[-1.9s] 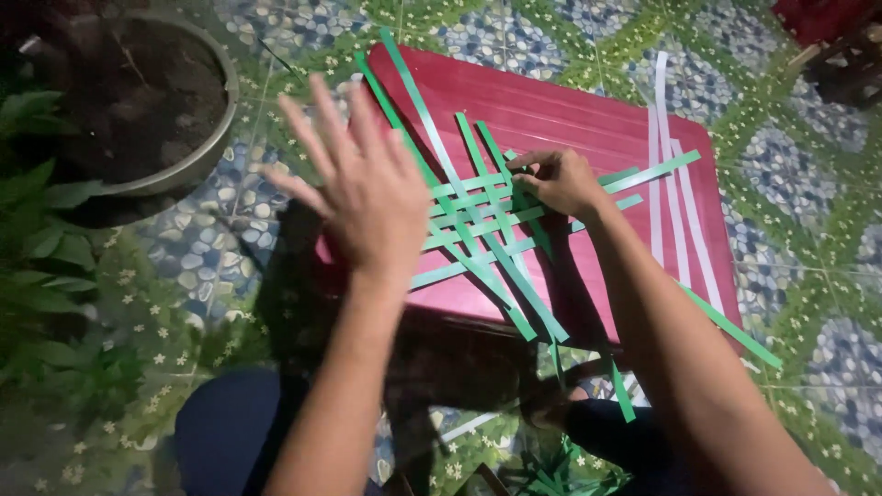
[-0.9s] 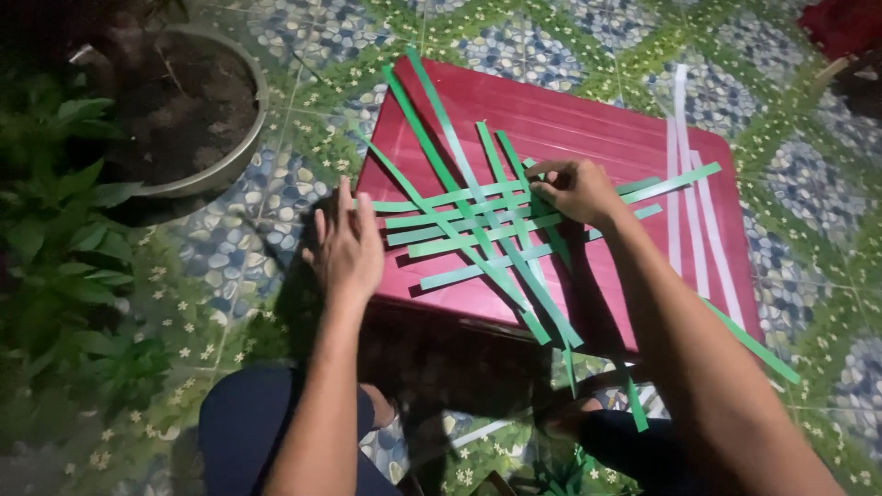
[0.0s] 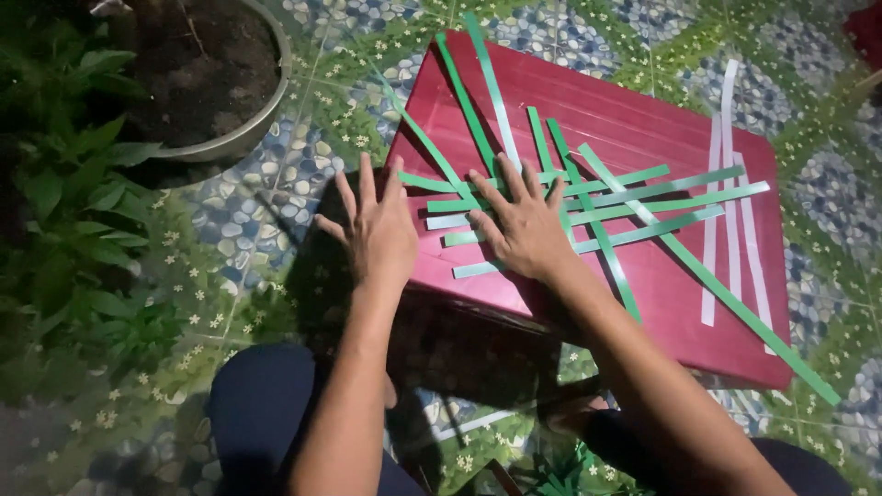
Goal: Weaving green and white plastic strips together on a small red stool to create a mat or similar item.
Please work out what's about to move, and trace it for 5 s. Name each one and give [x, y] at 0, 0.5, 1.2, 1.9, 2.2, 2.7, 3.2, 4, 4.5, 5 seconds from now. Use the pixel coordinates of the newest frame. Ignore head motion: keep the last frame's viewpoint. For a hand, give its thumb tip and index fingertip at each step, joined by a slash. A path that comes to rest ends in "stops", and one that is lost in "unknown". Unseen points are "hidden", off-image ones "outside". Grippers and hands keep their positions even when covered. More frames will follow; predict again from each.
long green plastic strip: [703, 276] [703, 276] [703, 276] [703, 276] [721, 260] hidden hidden [660, 278] [659, 294] [819, 444]
left hand: [398, 198]/[396, 164] [401, 193]/[389, 158] [420, 196]/[411, 163] [548, 186]/[547, 144] [557, 196]/[559, 164] [559, 194]/[556, 164] stops
right hand: [471, 212]/[468, 175] [473, 211]/[463, 178] [475, 212]/[466, 178] [616, 173]/[609, 167] [599, 178]/[600, 167] [618, 176]/[610, 162] [612, 178]/[605, 164] [611, 184]/[609, 171] [612, 190]/[616, 181] [604, 185]/[599, 178]

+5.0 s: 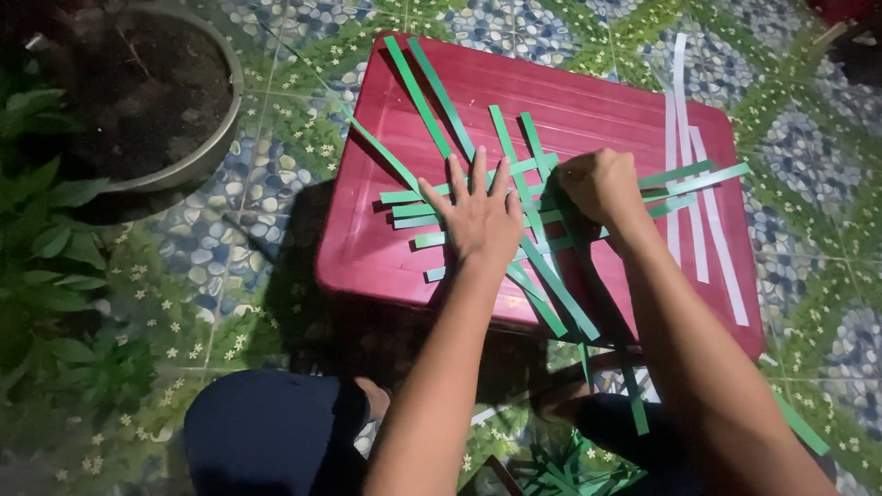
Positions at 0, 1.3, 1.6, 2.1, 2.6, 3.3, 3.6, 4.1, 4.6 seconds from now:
long green plastic strip: [792, 416] [696, 273] [635, 224] [707, 215] [680, 191] [698, 221] [718, 199] [701, 199] [644, 227]
right hand: [565, 176]/[559, 168] [566, 166]/[566, 150] [633, 222]/[643, 209] [656, 253]/[686, 232] [677, 221]/[709, 181] [686, 235]/[692, 211] [699, 209]/[700, 188] [674, 197]/[679, 186] [635, 244]/[648, 210]

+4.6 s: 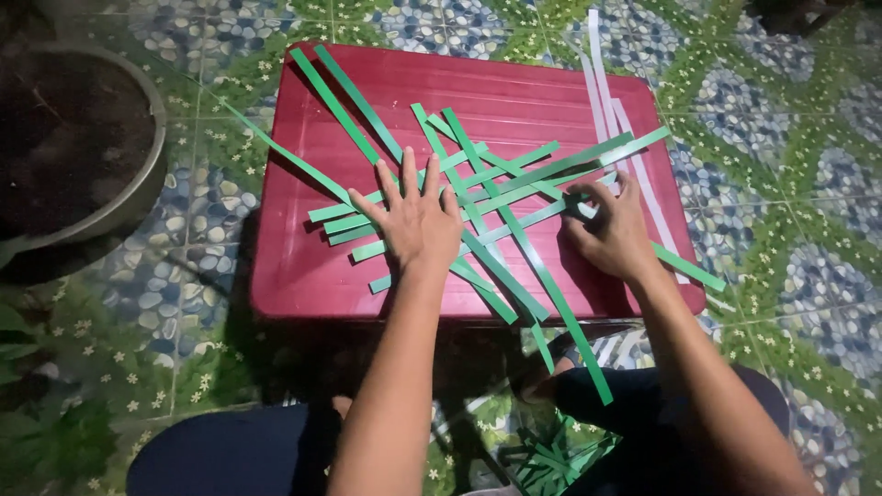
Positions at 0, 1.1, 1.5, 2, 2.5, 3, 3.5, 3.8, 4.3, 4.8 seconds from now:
long green plastic strip: [576, 207] [529, 247] [531, 248] [552, 278] [557, 247] [542, 218] [548, 214] [539, 219] [517, 221] [509, 218]
right hand: [571, 224]/[577, 190] [550, 244]/[551, 234] [543, 248]/[549, 237] [504, 188]/[517, 168] [459, 193]/[503, 176] [495, 200]/[509, 170] [566, 221]/[570, 197] [557, 240]/[556, 227] [532, 257]/[526, 237] [525, 261]/[515, 241]

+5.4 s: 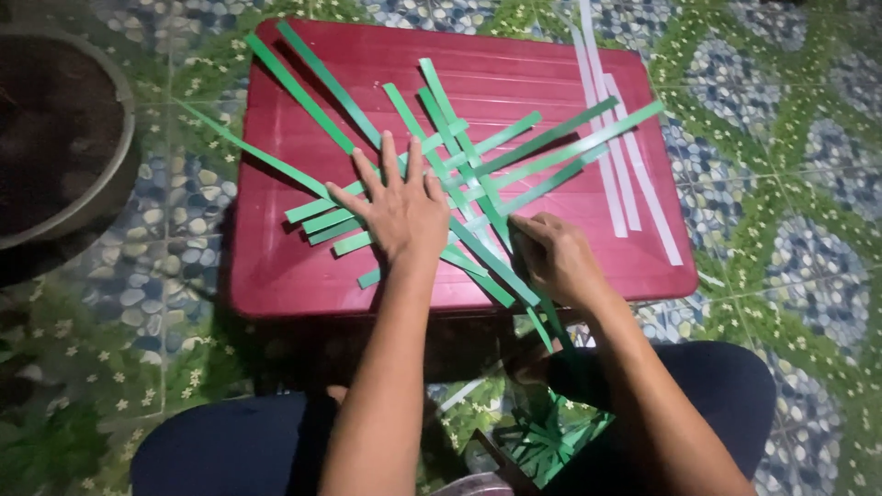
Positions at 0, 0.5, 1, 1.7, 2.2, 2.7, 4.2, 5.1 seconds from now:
long green plastic strip: [499, 209] [497, 211] [500, 214] [507, 209] [501, 206] [483, 178] [492, 228] [493, 233]
left hand: [429, 175]/[415, 142] [425, 173]/[413, 141] [426, 173]/[412, 140] [425, 173]/[411, 141] [426, 173]/[410, 141] [422, 173]/[409, 140] [422, 177]/[412, 144] [430, 197]/[426, 158]
right hand: [523, 246]/[508, 226] [520, 245]/[507, 224] [521, 247]/[506, 222] [527, 238]/[518, 214] [501, 225]/[508, 217] [462, 196]/[492, 172] [470, 212]/[470, 199] [469, 211]/[461, 167]

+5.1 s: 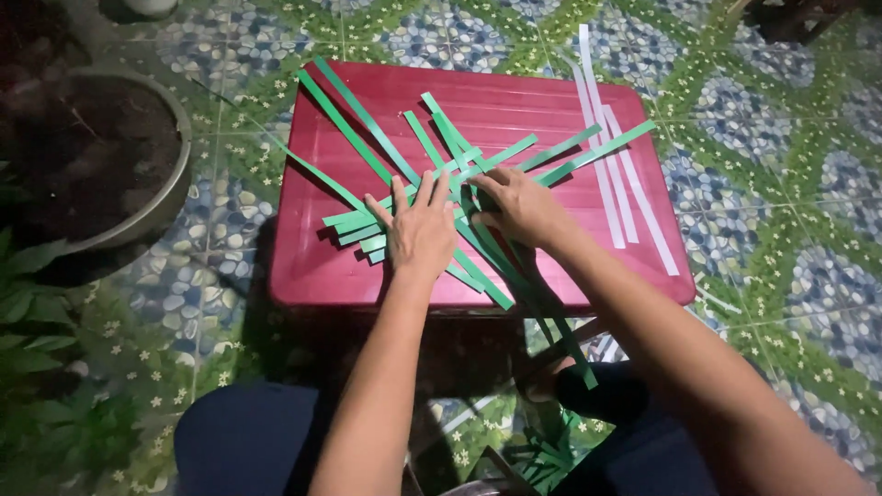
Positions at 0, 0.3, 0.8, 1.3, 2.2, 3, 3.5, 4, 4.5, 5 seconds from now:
woven lattice of green plastic strips: [448, 203] [446, 203] [444, 199] [446, 201] [442, 199] [434, 206] [435, 211] [431, 210] [438, 208] [438, 208]
long green plastic strip: [502, 241] [511, 232] [460, 148] [458, 147] [420, 128] [421, 131] [423, 137] [421, 135] [534, 193] [532, 196]
left hand: [446, 206]/[444, 174] [468, 225]/[440, 176] [472, 223]/[457, 197] [473, 224]/[455, 198] [470, 233]/[435, 178] [470, 228]/[415, 185] [469, 229]/[436, 188] [469, 227]/[434, 189] [473, 218]/[435, 186] [474, 217]/[436, 186]
right hand: [480, 221]/[474, 183] [476, 221]/[466, 187] [474, 217]/[466, 189] [474, 218]/[460, 179] [474, 226]/[446, 150] [464, 222]/[437, 168] [471, 225]/[453, 181] [469, 218]/[447, 181] [545, 220]/[551, 202] [544, 209]/[538, 193]

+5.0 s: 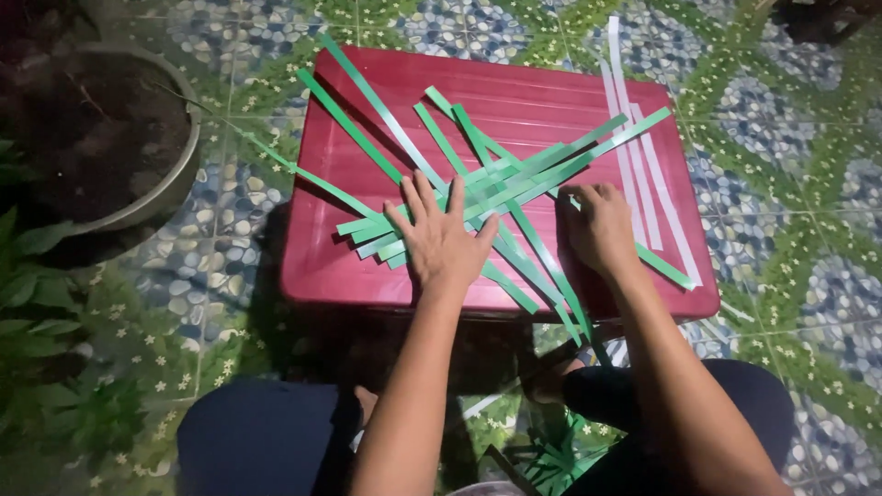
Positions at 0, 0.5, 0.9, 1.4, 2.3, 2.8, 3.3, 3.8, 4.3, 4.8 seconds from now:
long green plastic strip: [555, 193] [543, 199] [542, 205] [554, 201] [525, 203] [537, 192] [522, 201] [525, 211] stops
left hand: [498, 215]/[457, 181] [496, 214]/[456, 180] [496, 214]/[456, 180] [497, 213]/[458, 180] [491, 212]/[475, 181] [504, 214]/[508, 178] [503, 224]/[525, 195] [504, 219]/[512, 206] [497, 219]/[508, 207] [488, 227]/[489, 218]
right hand: [567, 208]/[562, 191] [557, 219]/[545, 201] [561, 233]/[551, 206] [558, 218]/[549, 207] [533, 231]/[526, 214] [541, 222]/[534, 198] [538, 228]/[524, 204] [521, 164]/[514, 161] [496, 160]/[490, 155] [495, 157]/[493, 146]

